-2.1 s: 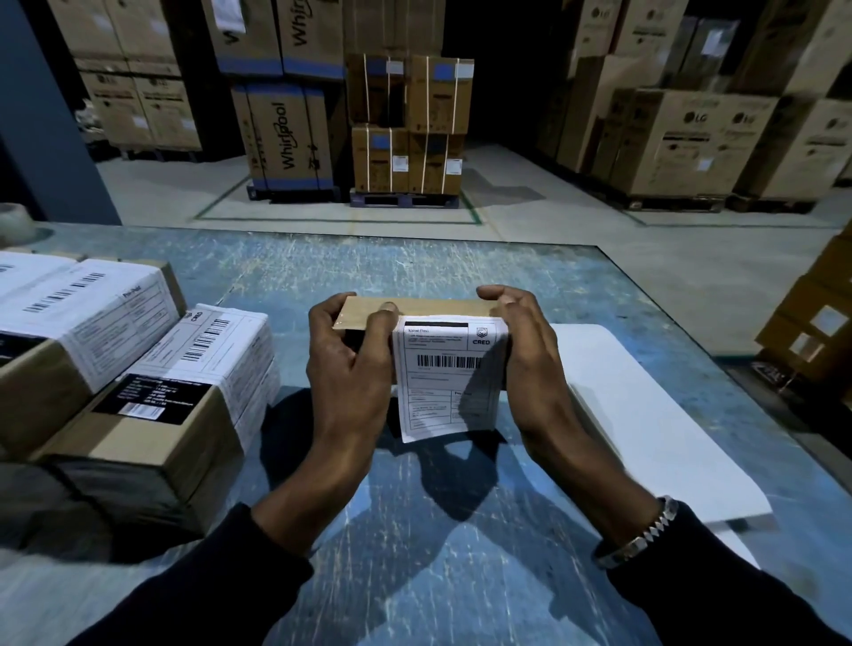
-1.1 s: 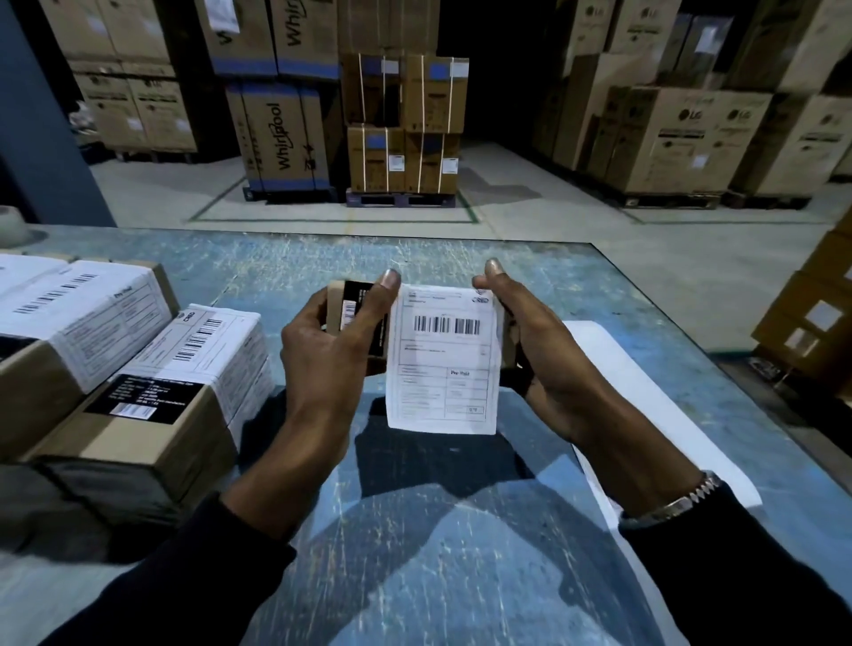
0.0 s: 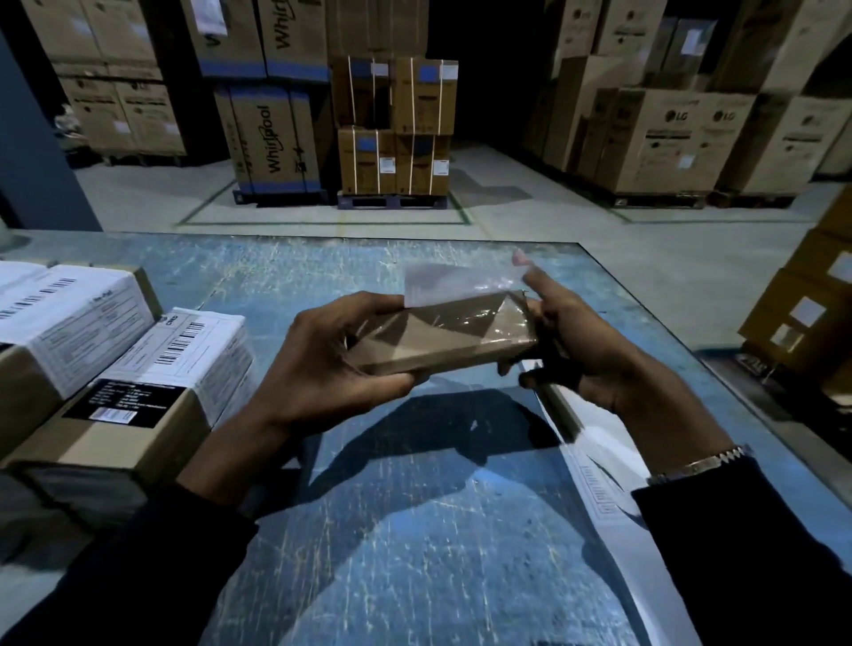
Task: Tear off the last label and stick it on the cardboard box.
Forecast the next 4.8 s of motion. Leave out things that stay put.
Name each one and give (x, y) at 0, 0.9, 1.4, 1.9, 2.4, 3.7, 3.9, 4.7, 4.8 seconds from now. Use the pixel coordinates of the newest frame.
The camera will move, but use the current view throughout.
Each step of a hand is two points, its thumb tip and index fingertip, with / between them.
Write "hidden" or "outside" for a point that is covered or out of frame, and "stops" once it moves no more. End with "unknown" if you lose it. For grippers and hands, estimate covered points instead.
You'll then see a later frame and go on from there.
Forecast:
small cardboard box: (442, 334) (450, 370) (449, 372) (455, 380) (453, 380) (444, 373) (442, 365) (438, 340) (434, 342)
white barcode shipping label: (462, 284) (466, 304) (468, 318) (475, 337) (472, 336) (457, 342) (464, 327) (454, 302) (450, 304)
left hand: (415, 372)/(403, 306) (419, 388)/(418, 324) (429, 386)/(426, 320) (433, 405)/(439, 337) (433, 397)/(432, 338) (431, 395)/(434, 322) (425, 377)/(420, 328) (420, 339)/(409, 289) (430, 333)/(409, 282)
right hand: (517, 261)/(475, 316) (499, 371)/(481, 327) (498, 365)/(477, 315) (505, 385)/(485, 332) (493, 388)/(467, 340) (472, 349)/(458, 330) (476, 375)/(460, 323) (476, 335)/(461, 298) (473, 340)/(458, 300)

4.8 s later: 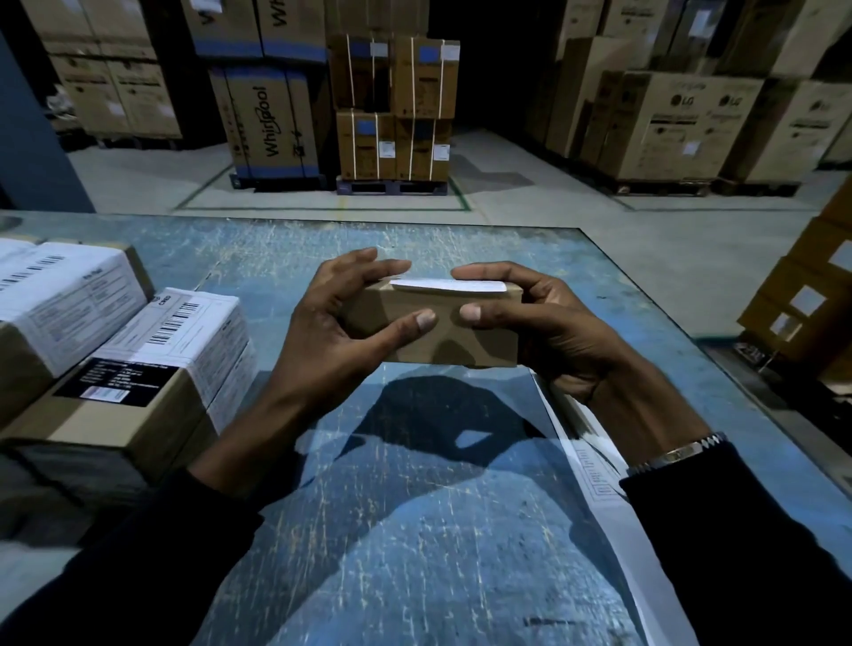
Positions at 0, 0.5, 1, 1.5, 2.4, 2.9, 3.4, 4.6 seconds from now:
small cardboard box: (431, 324) (418, 322) (415, 314) (414, 322) (419, 315) (407, 302) (402, 307) (407, 315)
white barcode shipping label: (447, 285) (433, 288) (429, 277) (425, 285) (436, 283) (421, 290) (421, 314) (398, 326)
left hand: (427, 314)/(406, 263) (411, 290)/(346, 245) (355, 268)/(337, 241) (390, 284)/(334, 255) (364, 285)/(354, 268) (372, 265)/(325, 254) (364, 271)/(344, 266) (414, 313)/(398, 275)
right hand: (471, 322)/(456, 281) (421, 295)/(447, 284) (479, 282)/(456, 264) (455, 282)/(454, 279) (497, 249)/(452, 250) (458, 268)/(455, 264) (419, 291)/(425, 271) (428, 303)/(430, 311)

